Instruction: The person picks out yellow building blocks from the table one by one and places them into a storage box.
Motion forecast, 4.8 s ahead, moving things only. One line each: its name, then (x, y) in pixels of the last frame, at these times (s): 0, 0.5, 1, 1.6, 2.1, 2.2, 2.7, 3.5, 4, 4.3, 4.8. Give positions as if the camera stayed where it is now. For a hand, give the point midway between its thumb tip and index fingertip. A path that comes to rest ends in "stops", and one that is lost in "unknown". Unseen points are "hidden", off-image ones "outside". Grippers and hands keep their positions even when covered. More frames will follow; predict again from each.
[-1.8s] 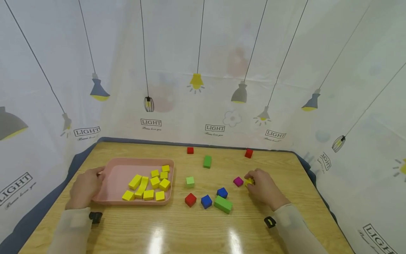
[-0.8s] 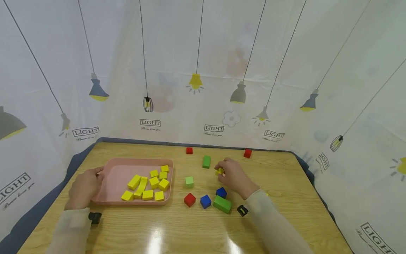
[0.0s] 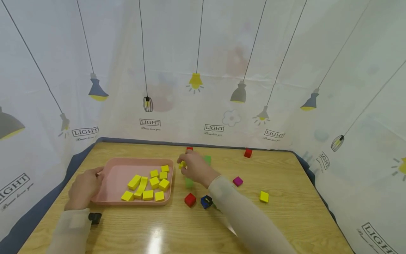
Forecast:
small yellow cube block: (182, 164) (161, 165) (147, 170) (144, 172) stops
right hand: (182, 165) (161, 165) (149, 169) (152, 168) (164, 168) (166, 168) (183, 170) (219, 177) (240, 184) (249, 188) (255, 195)

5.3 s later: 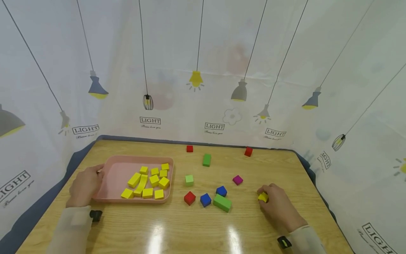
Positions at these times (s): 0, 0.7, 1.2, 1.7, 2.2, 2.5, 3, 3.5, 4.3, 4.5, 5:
yellow rectangular block: (263, 197) (259, 195) (250, 190) (234, 183) (209, 178) (195, 177) (169, 176) (147, 180) (120, 188) (117, 186) (114, 186)
right hand: (256, 194) (252, 191) (243, 187) (228, 181) (205, 177) (191, 177) (167, 176) (148, 179) (123, 186) (120, 184) (117, 185)

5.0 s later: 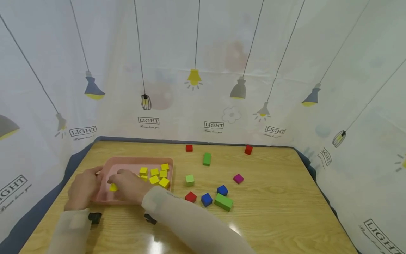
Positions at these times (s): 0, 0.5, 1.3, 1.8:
right hand: (116, 187) (119, 186) (150, 177) (180, 167)

